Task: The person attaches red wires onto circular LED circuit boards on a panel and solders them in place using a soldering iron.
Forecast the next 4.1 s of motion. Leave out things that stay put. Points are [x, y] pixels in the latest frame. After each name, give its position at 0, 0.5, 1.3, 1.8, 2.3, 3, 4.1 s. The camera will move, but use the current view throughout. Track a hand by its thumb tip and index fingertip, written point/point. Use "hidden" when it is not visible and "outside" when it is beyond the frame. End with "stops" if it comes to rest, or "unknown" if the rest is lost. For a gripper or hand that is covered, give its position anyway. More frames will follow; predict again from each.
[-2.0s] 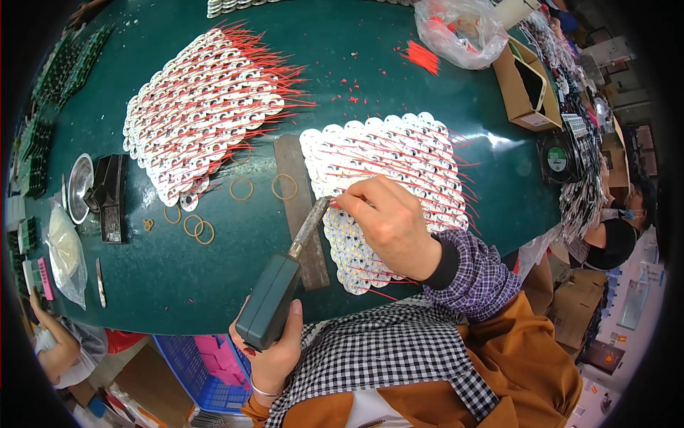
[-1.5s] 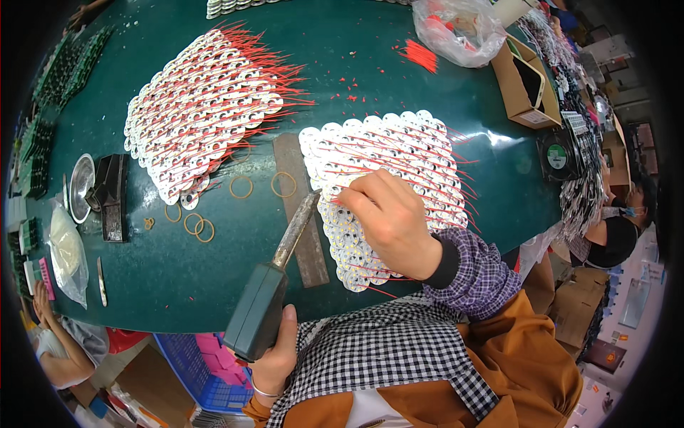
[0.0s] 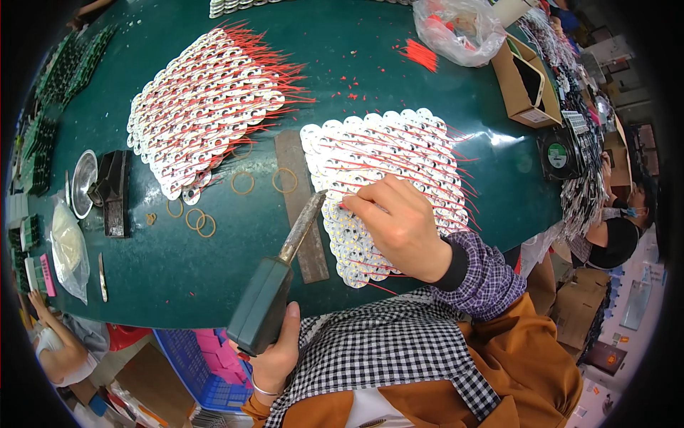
dark green soldering gun: [268, 292] [281, 295] [269, 302] [277, 303] [272, 309] [278, 314] [274, 323]
left hand: [288, 308]/[270, 289] [297, 309]/[284, 294] [290, 318]/[271, 297] [294, 320]/[276, 301] [293, 322]/[279, 309] [296, 330]/[280, 310] [296, 335]/[284, 320]
right hand: [362, 214]/[354, 203] [366, 217]/[357, 208] [365, 227]/[354, 211] [364, 232]/[354, 220] [366, 229]/[355, 219] [373, 241]/[363, 230] [375, 243]/[366, 233]

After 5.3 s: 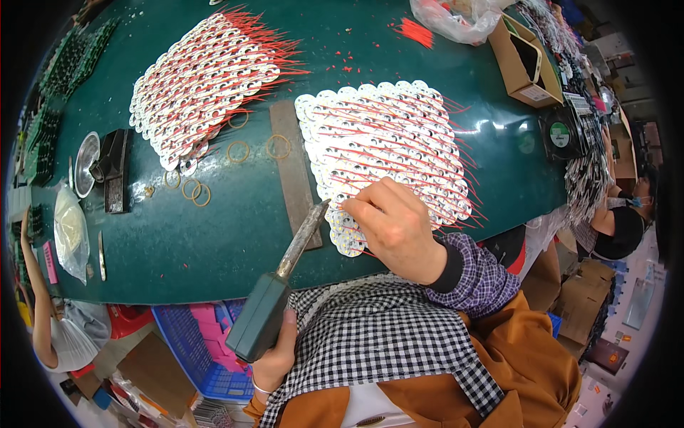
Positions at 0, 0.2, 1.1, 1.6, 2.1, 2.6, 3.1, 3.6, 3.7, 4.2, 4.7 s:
dark green soldering gun: [265, 304] [266, 303] [276, 294] [270, 303] [285, 302] [263, 312] [248, 305] [241, 299] [236, 298] [233, 292] [229, 309]
left hand: [288, 315]/[274, 300] [289, 316]/[273, 297] [296, 307]/[282, 292] [293, 319]/[278, 299] [303, 319]/[289, 302] [288, 322]/[274, 307] [278, 314]/[248, 292] [275, 307]/[255, 287] [269, 305]/[248, 287] [268, 297]/[242, 282] [270, 311]/[241, 295]
right hand: [361, 218]/[353, 209] [367, 221]/[360, 210] [362, 215]/[349, 204] [372, 225]/[363, 218] [373, 229]/[364, 221] [376, 228]/[366, 222] [345, 180]/[347, 177] [342, 173]/[345, 168] [378, 139]/[377, 131] [409, 90]/[418, 71] [430, 101]/[442, 89]

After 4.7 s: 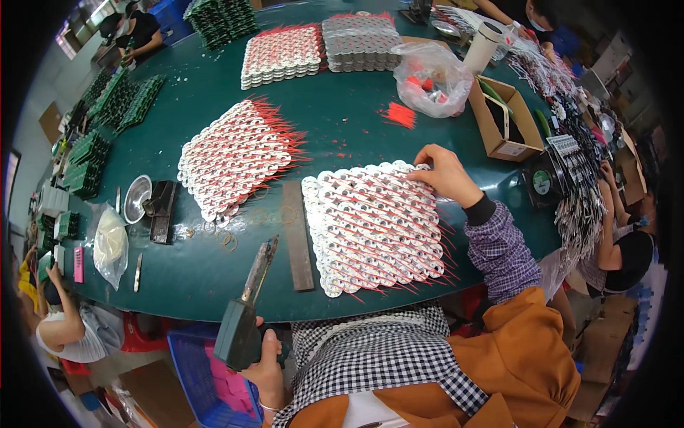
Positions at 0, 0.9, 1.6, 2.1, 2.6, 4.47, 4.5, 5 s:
dark green soldering gun: [238, 325] [187, 323] [238, 284] [269, 268] [281, 226] [334, 213] [334, 214] [347, 222]
white LED panel with red wires: [374, 226] [233, 160] stops
small bunch of red wires: hidden hidden hidden [390, 119] hidden [412, 175] [411, 176] [404, 179]
left hand: [269, 332]/[249, 317] [215, 323]/[208, 319] [268, 287]/[259, 274] [298, 277]/[276, 261] [313, 243]/[286, 215] [353, 235]/[336, 215] [352, 237]/[337, 216] [358, 243]/[347, 223]
right hand: [410, 176]/[421, 164] [319, 108]/[320, 109] [399, 116]/[398, 116] [397, 115]/[392, 111] [422, 139]/[420, 140] [420, 183]/[416, 175] [419, 183]/[416, 175] [416, 189]/[411, 179]

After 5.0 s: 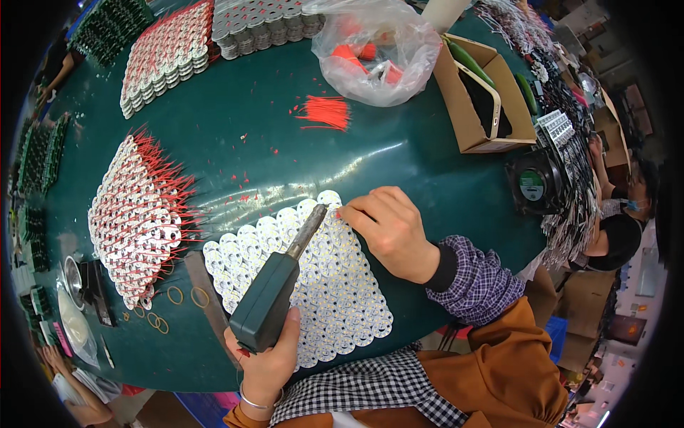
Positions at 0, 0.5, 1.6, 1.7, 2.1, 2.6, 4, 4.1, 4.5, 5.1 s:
dark green soldering gun: [269, 291] [279, 290] [274, 303] [276, 302] [264, 311] [274, 315] [279, 326] [280, 325] [284, 322] [270, 334]
small bunch of red wires: [339, 213] [338, 213] [334, 220] [335, 220] [335, 220] [344, 232] [343, 241] stops
left hand: [289, 315]/[269, 294] [306, 315]/[281, 299] [294, 321]/[284, 315] [293, 322]/[283, 316] [288, 328]/[276, 320] [297, 329]/[286, 323] [297, 338]/[288, 328] [300, 339]/[290, 329] [300, 339]/[292, 327] [292, 347]/[277, 330]
right hand: [357, 224]/[348, 212] [356, 223]/[349, 211] [347, 231]/[344, 219] [349, 232]/[343, 220] [351, 231]/[343, 220] [363, 243]/[354, 233] [361, 252]/[353, 242] stops

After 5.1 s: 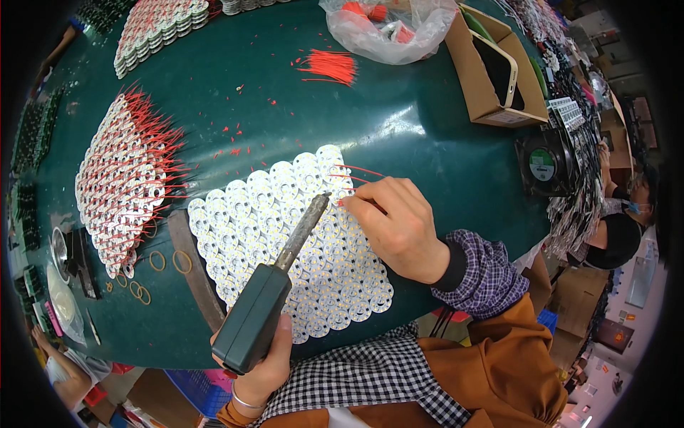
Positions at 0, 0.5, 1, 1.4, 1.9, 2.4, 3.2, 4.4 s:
dark green soldering gun: [258, 306] [271, 304] [282, 303] [283, 303] [273, 309] [284, 303] [283, 303] [275, 307]
small bunch of red wires: [341, 202] [353, 215] stops
left hand: [281, 322]/[265, 302] [295, 327]/[276, 300] [298, 320]/[292, 311] [299, 322]/[295, 313] [294, 327]/[279, 307] [300, 321]/[295, 314] [301, 322]/[295, 313] [294, 329]/[280, 307]
right hand: [359, 212]/[353, 203] [373, 232]/[366, 216] [373, 230]/[369, 218] [374, 229]/[369, 217] [372, 228]/[365, 216] stops

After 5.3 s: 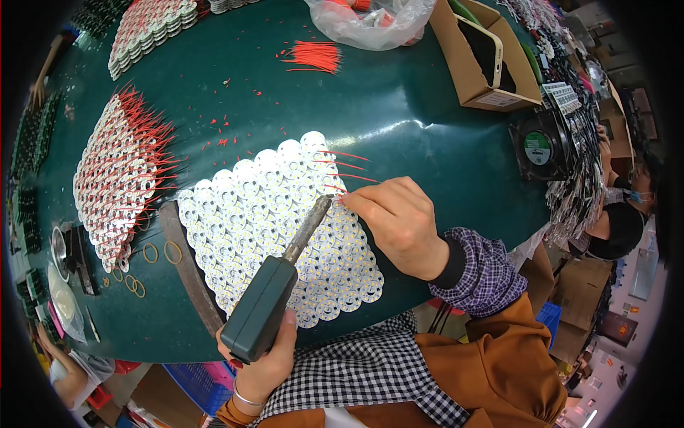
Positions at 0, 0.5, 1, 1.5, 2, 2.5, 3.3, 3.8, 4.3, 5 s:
dark green soldering gun: [266, 297] [270, 298] [274, 296] [276, 297] [218, 303] [90, 362] [245, 303] [261, 294] [267, 291] [253, 307]
left hand: [289, 322]/[271, 297] [292, 318]/[274, 292] [292, 315]/[285, 307] [294, 317]/[285, 308] [248, 323]/[230, 310] [105, 354]/[100, 354] [267, 322]/[246, 295] [284, 315]/[270, 296] [293, 312]/[284, 306] [279, 324]/[261, 300]

